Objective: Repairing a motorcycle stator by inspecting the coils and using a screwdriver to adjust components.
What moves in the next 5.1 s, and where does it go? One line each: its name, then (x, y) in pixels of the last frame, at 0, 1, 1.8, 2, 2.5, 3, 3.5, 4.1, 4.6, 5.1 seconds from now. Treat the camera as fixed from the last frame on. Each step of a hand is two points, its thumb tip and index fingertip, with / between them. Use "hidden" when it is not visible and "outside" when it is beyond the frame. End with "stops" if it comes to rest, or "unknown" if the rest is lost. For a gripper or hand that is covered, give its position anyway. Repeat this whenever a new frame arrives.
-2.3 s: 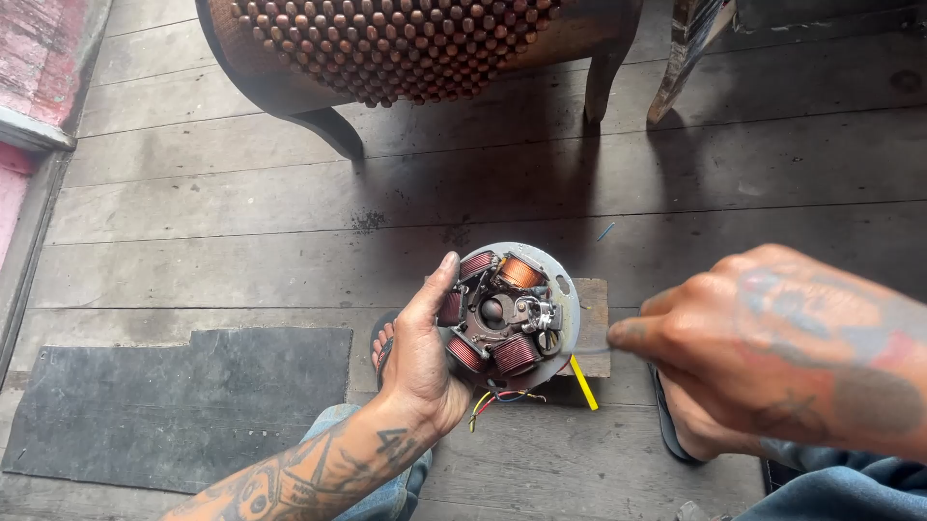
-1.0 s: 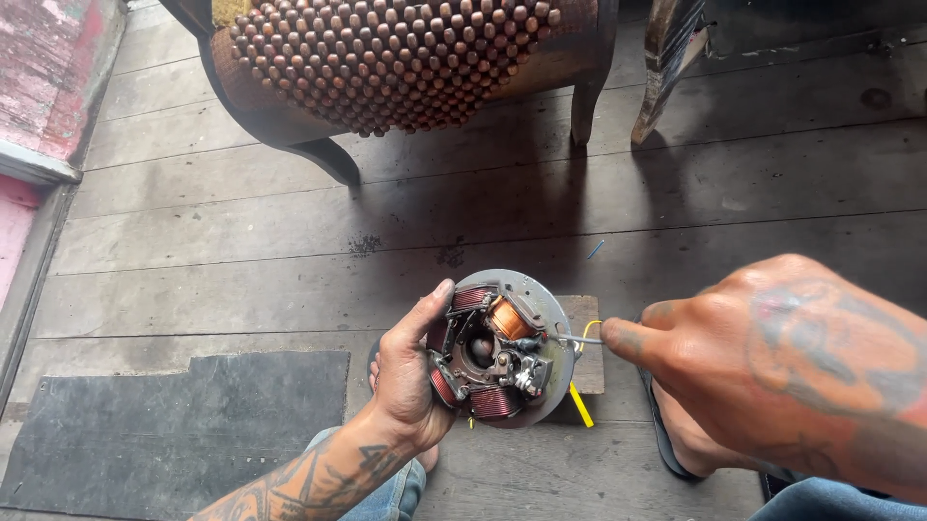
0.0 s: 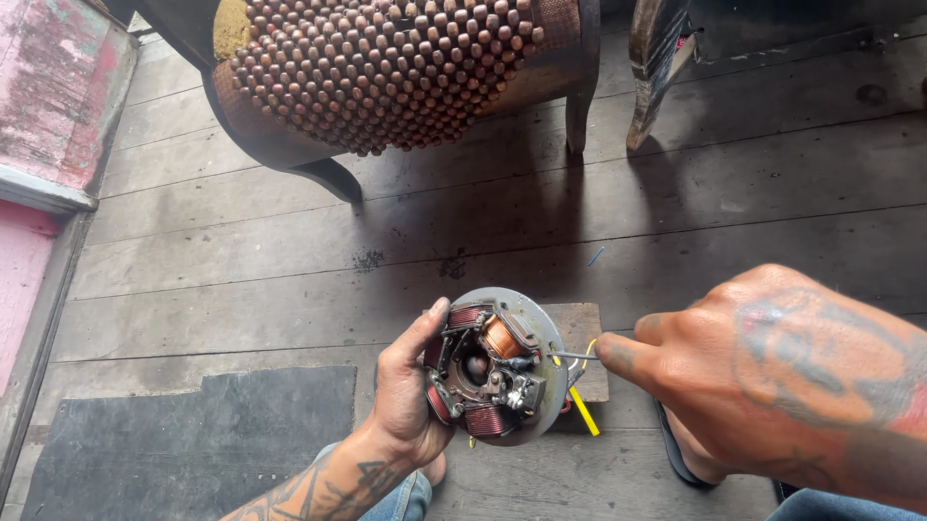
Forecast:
round motorcycle stator with copper coils: (494, 366) (494, 359) (491, 352) (489, 355) (474, 352) (485, 365) (479, 361) (486, 361) stops
flathead screwdriver with dark handle: (608, 359) (572, 355) (569, 349) (565, 363) (578, 363) (573, 374) (564, 382) (564, 374) (554, 371) (569, 366)
left hand: (440, 300)/(475, 317) (432, 306)/(486, 309) (423, 301)/(473, 301) (425, 303)/(473, 307) (401, 296)/(455, 298) (412, 307)/(471, 310) (408, 302)/(459, 313) (419, 302)/(474, 310) (428, 305)/(485, 309) (423, 308)/(477, 313)
right hand: (696, 383)/(666, 379) (617, 381)/(568, 337) (611, 385)/(593, 376) (611, 386)/(566, 356) (670, 406)/(625, 399) (649, 412)/(607, 404) (647, 425)/(607, 411) (619, 403)/(582, 378) (635, 413)/(586, 392) (631, 398)/(598, 393)

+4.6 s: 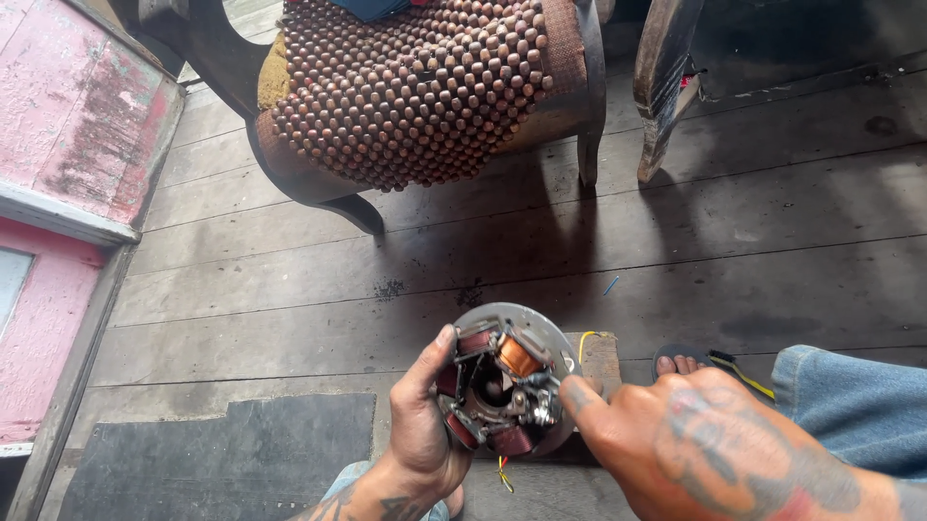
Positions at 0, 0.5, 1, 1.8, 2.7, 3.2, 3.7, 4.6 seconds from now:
round motorcycle stator with copper coils: (507, 381) (506, 382) (500, 387) (504, 400) (513, 423) (519, 429) (528, 429) (548, 437)
flathead screwdriver with dark handle: (568, 391) (581, 386) (653, 406) (629, 373) (618, 398) (591, 406) (610, 412) (638, 422)
left hand: (448, 326)/(501, 331) (443, 329)/(494, 334) (435, 325)/(490, 334) (441, 337)/(486, 350) (510, 450)/(497, 403) (560, 480)/(526, 417) (571, 487)/(531, 399) (551, 502)/(545, 425)
right hand: (647, 432)/(600, 412) (643, 417)/(610, 412) (665, 407)/(718, 409) (668, 371)/(672, 380) (634, 394)/(650, 395) (603, 407)/(654, 421) (609, 387)/(619, 395) (680, 404)/(694, 428)

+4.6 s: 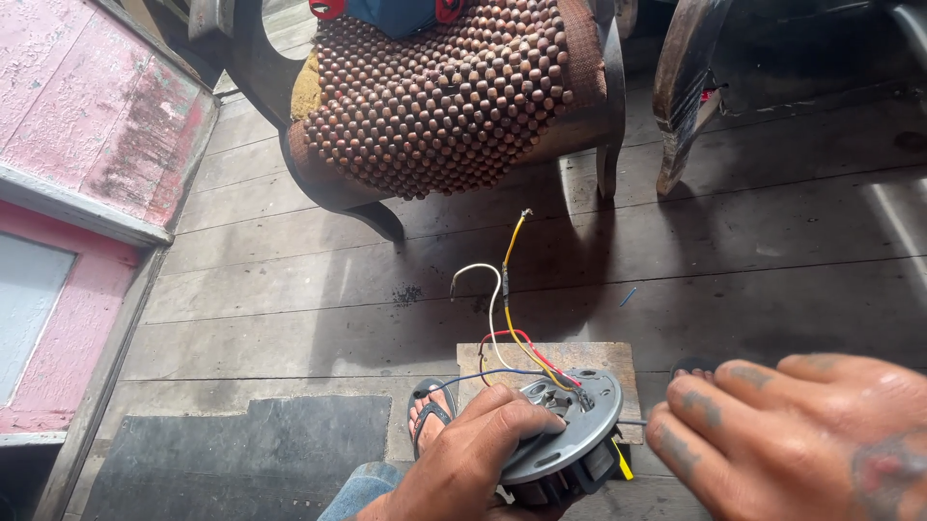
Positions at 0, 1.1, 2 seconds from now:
flathead screwdriver with dark handle: (645, 424) (676, 354) (768, 338)
left hand: (559, 503)/(555, 426) (576, 469)/(568, 475) (568, 443)/(565, 425)
right hand: (685, 407)/(700, 432) (692, 345)/(723, 362) (781, 377)/(777, 387)

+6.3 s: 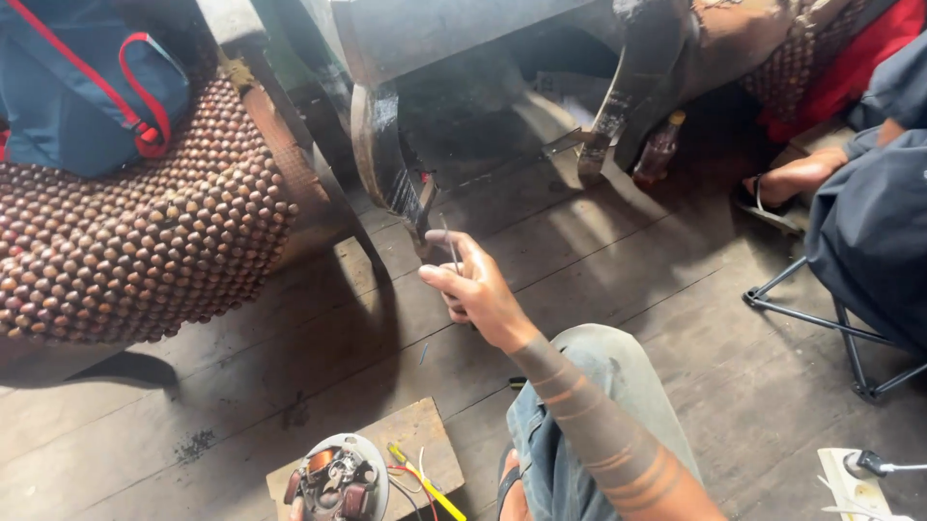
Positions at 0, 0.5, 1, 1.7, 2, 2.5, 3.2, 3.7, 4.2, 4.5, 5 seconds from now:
round motorcycle stator with copper coils: hidden hidden (329, 520) (344, 491) (351, 496) (360, 508) (360, 496) (349, 508) (344, 515) stops
flathead screwdriver with dark handle: (458, 271) (462, 310) (413, 350) (419, 433) (442, 329) (510, 296) (412, 374) (397, 479) (412, 499) (406, 517) (395, 493)
right hand: (423, 270)/(423, 240) (428, 320)/(440, 320) (402, 369)/(397, 341) (427, 441)/(422, 429) (435, 345)/(431, 331) (477, 298)/(487, 287) (409, 381)/(408, 376) (420, 475)/(415, 487) (438, 499)/(420, 510) outside (427, 499)/(415, 501)

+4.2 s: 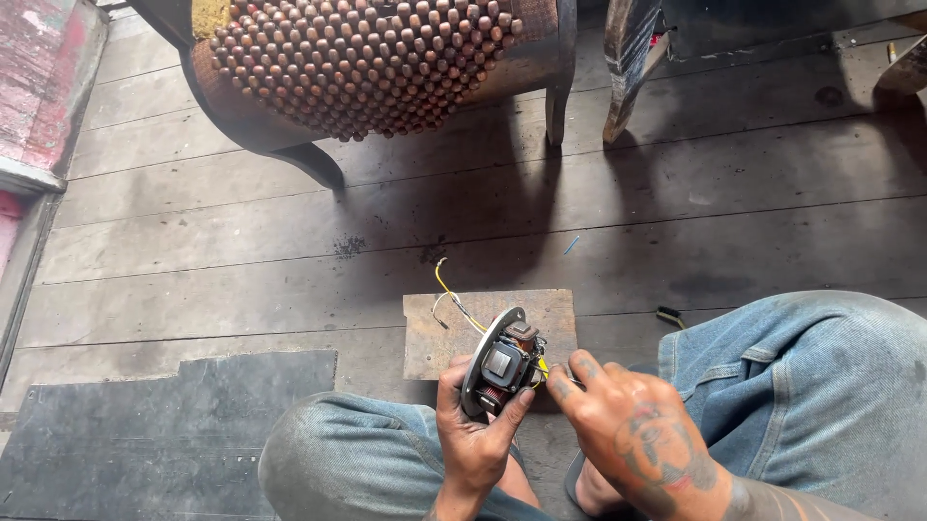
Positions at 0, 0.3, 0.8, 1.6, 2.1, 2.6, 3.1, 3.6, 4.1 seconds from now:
flathead screwdriver with dark handle: (565, 379) (549, 390) (550, 367) (545, 365) (543, 362) (552, 361) (607, 378) (559, 368) (559, 381)
left hand: (529, 395)/(489, 372) (525, 393)/(487, 371) (522, 382)/(474, 366) (512, 391)/(464, 367) (518, 382)/(477, 370) (519, 381)/(476, 366) (489, 381)/(463, 370) (516, 390)/(481, 366) (529, 400)/(495, 373)
right hand: (593, 392)/(571, 393) (590, 430)/(558, 406) (581, 386)/(568, 383) (576, 403)/(536, 378) (580, 382)/(556, 371) (592, 392)/(564, 385) (610, 389)/(590, 384) (595, 397)/(563, 374) (594, 412)/(566, 396)

